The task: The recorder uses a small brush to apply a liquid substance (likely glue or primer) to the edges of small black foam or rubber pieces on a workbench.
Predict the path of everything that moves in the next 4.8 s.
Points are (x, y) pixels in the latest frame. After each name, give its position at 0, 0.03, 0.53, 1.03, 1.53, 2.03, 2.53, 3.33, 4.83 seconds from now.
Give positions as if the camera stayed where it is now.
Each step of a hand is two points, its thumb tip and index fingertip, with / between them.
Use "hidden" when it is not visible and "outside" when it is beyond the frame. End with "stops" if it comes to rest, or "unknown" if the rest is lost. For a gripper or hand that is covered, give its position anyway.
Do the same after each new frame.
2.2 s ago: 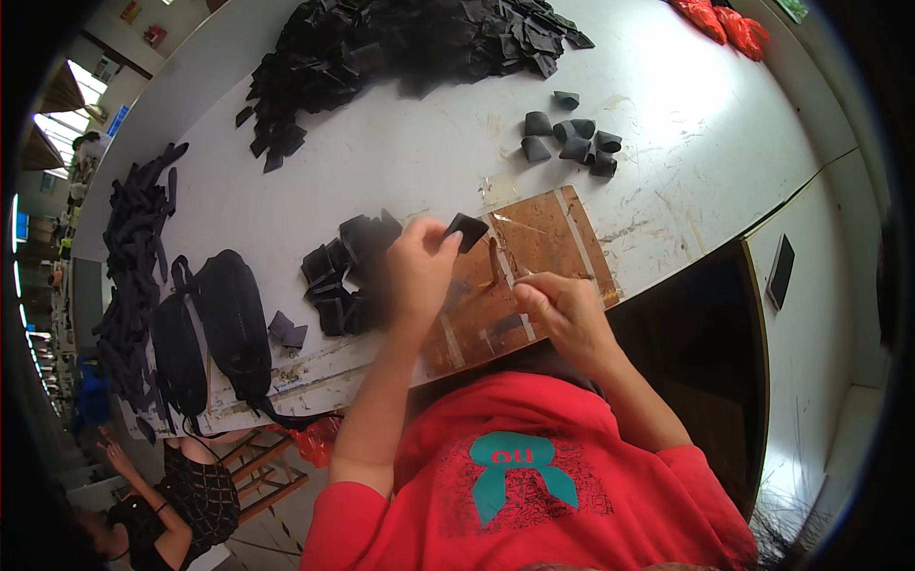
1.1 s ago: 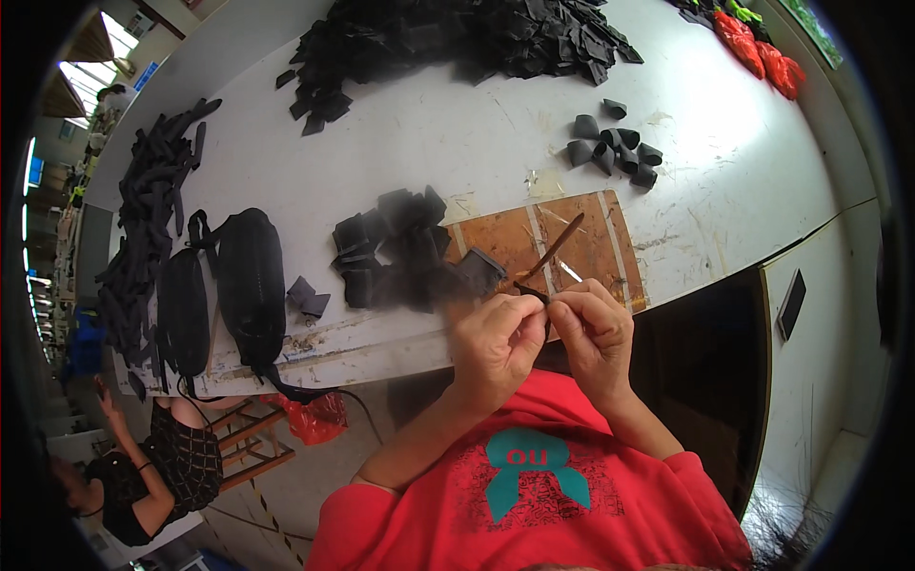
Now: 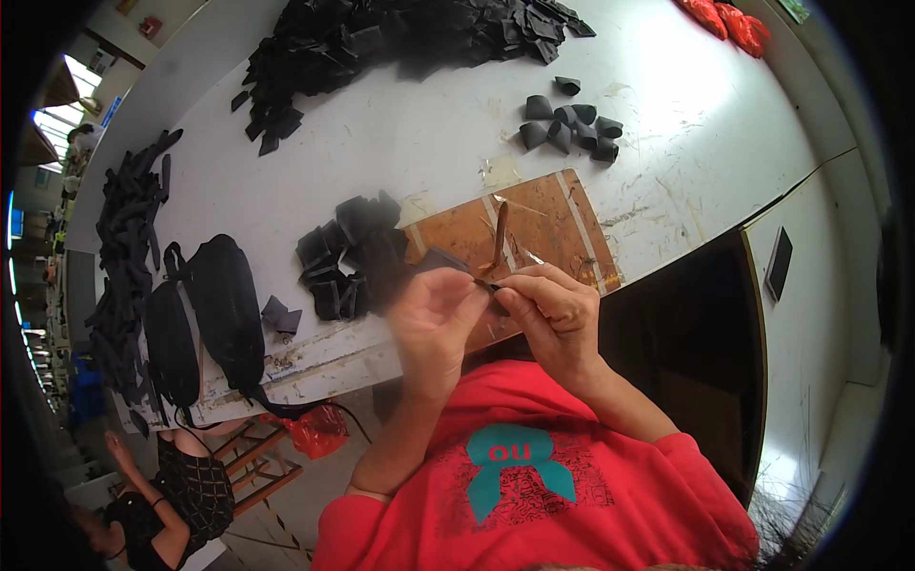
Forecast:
small black fabric sleeve: (486, 285) (485, 282) (481, 284) (490, 288) (498, 228) (505, 238) (482, 203) (568, 128) (568, 128)
small black fabric sleeve: (440, 266) (440, 266) (440, 266) (440, 266) (440, 266) (440, 266) (440, 266) (449, 261) (483, 281)
left hand: (476, 292)/(465, 278) (473, 291)/(461, 277) (473, 286)/(466, 285) (481, 295)/(472, 280) (453, 237)/(464, 215) (466, 225)/(468, 194) (418, 220)/(430, 204) (441, 267)/(433, 250) (458, 289)/(455, 284)
right hand: (501, 298)/(502, 287) (500, 297)/(501, 286) (498, 296)/(496, 280) (500, 285)/(497, 287) (503, 174)/(506, 226) (497, 210)/(501, 246) (486, 247)/(506, 206) (570, 175)/(574, 174) (489, 306)/(491, 293)

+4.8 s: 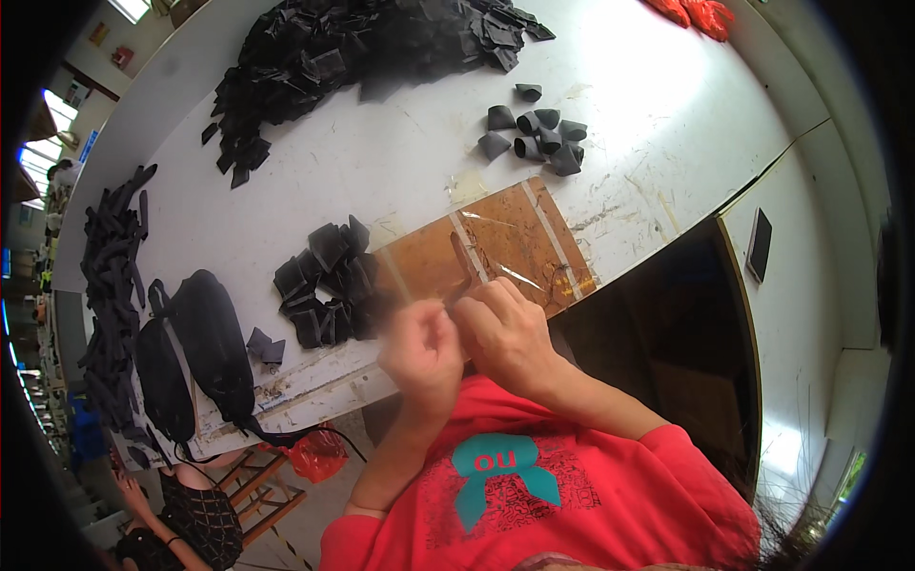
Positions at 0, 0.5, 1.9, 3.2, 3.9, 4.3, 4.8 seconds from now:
small black fabric sleeve: (456, 300) (469, 313) (441, 250) hidden hidden hidden hidden
small black fabric sleeve: hidden hidden hidden (426, 274) (414, 291) stops
left hand: (433, 308)/(430, 304) (448, 310)/(440, 290) (429, 253)/(429, 242) (430, 286)/(425, 284) (453, 328)/(450, 318) (454, 325)/(456, 321) (449, 316)/(443, 308)
right hand: (466, 323)/(466, 310) (483, 287)/(486, 310) (476, 260)/(468, 238) (483, 310)/(483, 313) (476, 300)/(467, 306) (466, 315)/(466, 311) (467, 317)/(467, 307)

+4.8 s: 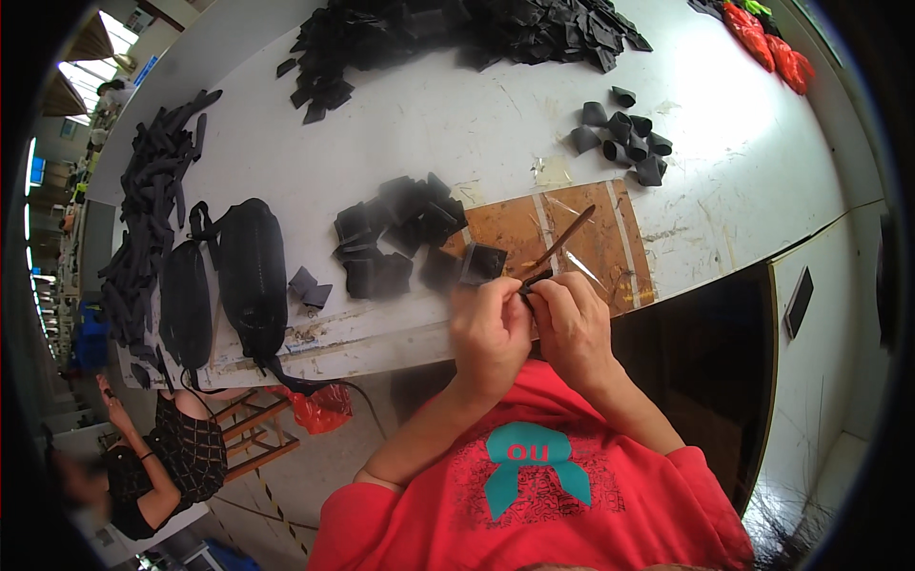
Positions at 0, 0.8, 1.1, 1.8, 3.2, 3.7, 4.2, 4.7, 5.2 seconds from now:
small black fabric sleeve: (526, 290) (535, 303) (547, 303) (575, 231) (538, 216) hidden hidden hidden hidden
small black fabric sleeve: (483, 264) (483, 264) (483, 264) hidden hidden (508, 265) (541, 309) (531, 298) (539, 301)
left hand: (515, 294)/(512, 284) (522, 309)/(517, 281) (516, 289)/(515, 269) (559, 222)/(566, 193) (519, 223)/(516, 232) (500, 284)/(499, 280) (515, 290)/(518, 281) (494, 299)/(494, 291) (516, 300)/(512, 280)
right hand: (533, 299)/(538, 288) (546, 301)/(550, 291) (569, 287)/(566, 303) (587, 205)/(583, 212) (585, 221)/(593, 207) (533, 291)/(536, 279) (543, 286)/(532, 275) (520, 330)/(548, 302) (548, 293)/(551, 286)

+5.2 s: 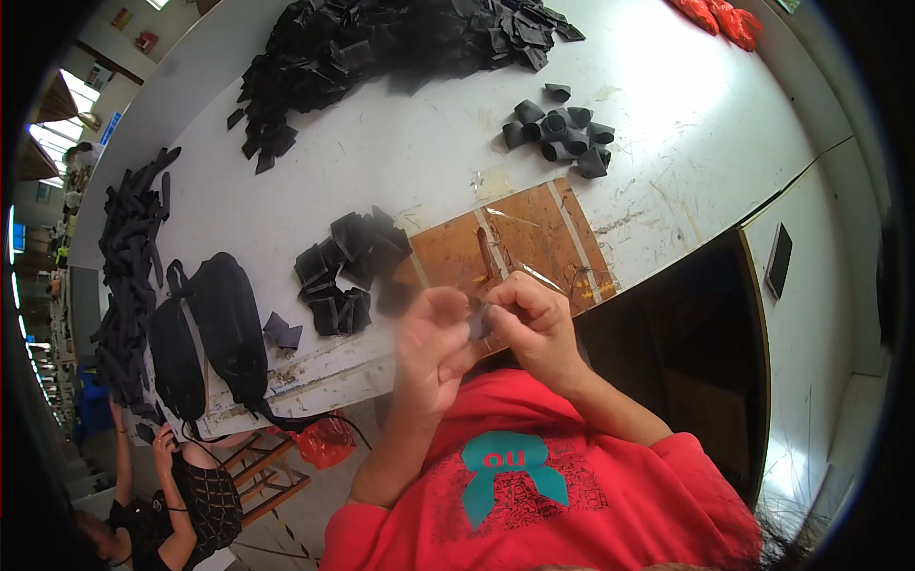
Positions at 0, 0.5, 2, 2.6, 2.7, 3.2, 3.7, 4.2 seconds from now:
small black fabric sleeve: (479, 320) (474, 276) (493, 236) hidden hidden hidden hidden hidden
small black fabric sleeve: (393, 298) (393, 298) (393, 298) (393, 298) (393, 298) (454, 275) (475, 310) (474, 317)
left hand: (463, 320)/(456, 302) (431, 267)/(445, 235) (481, 258)/(474, 259) (411, 295)/(401, 294) (411, 295)/(402, 294) (406, 303)/(403, 301) (485, 322)/(478, 319) (464, 324)/(456, 311)
right hand: (497, 307)/(499, 300) (493, 215)/(495, 263) (515, 234)/(514, 230) (565, 243)/(545, 238) (550, 252)/(545, 257) (466, 259)/(466, 247) (485, 320)/(491, 306) (486, 308)/(486, 310)

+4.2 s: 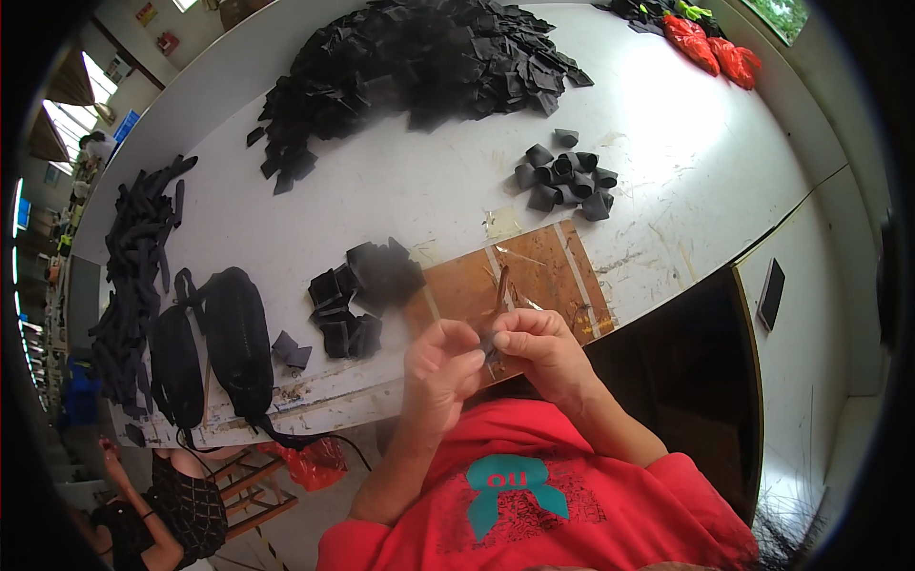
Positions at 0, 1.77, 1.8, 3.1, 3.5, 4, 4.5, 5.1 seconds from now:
small black fabric sleeve: (488, 344) (484, 274) (485, 274) hidden (522, 223) stops
small black fabric sleeve: hidden hidden hidden (403, 281) (427, 303) (438, 301) stops
left hand: (475, 351)/(469, 339) (475, 276)/(472, 269) (474, 275)/(473, 270) (414, 294)/(413, 285) (445, 323)/(423, 311) (442, 315)/(430, 312) (435, 304)/(433, 309) (452, 333)/(448, 335)
right hand: (496, 337)/(495, 339) (495, 294)/(513, 242) (496, 292)/(509, 245) (555, 278)/(546, 277) (522, 335)/(519, 334) (496, 352)/(495, 346) (483, 354)/(484, 348) (475, 339)/(473, 328)

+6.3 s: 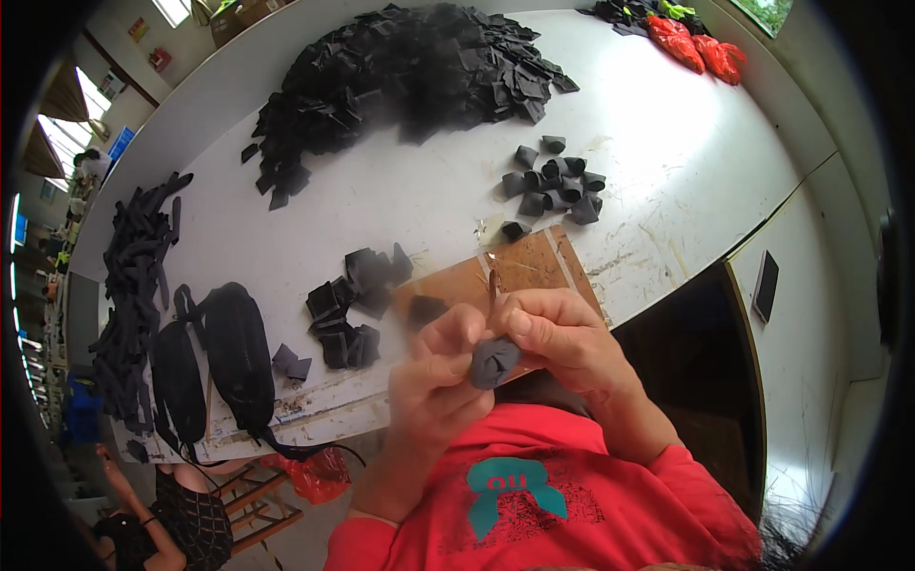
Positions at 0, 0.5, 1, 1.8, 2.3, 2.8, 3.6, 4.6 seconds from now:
small black fabric sleeve: (493, 361) (492, 292) (466, 276) (487, 264) (565, 244) (565, 244) (565, 244) hidden
small black fabric sleeve: (426, 310) (426, 310) (426, 310) (426, 310) (466, 321) (493, 353) (474, 336) (480, 290)
left hand: (457, 353)/(464, 334) (466, 272)/(447, 235) (420, 281)/(429, 271) (434, 294)/(426, 287) (453, 344)/(457, 336) (459, 341)/(467, 343) (464, 341)/(460, 344) (449, 290)/(466, 264)
right hand: (511, 304)/(507, 342) (503, 267)/(506, 268) (499, 290)/(502, 269) (524, 251)/(530, 259) (490, 331)/(491, 336) (494, 327)/(487, 335) (481, 344)/(484, 336) (488, 252)/(495, 286)

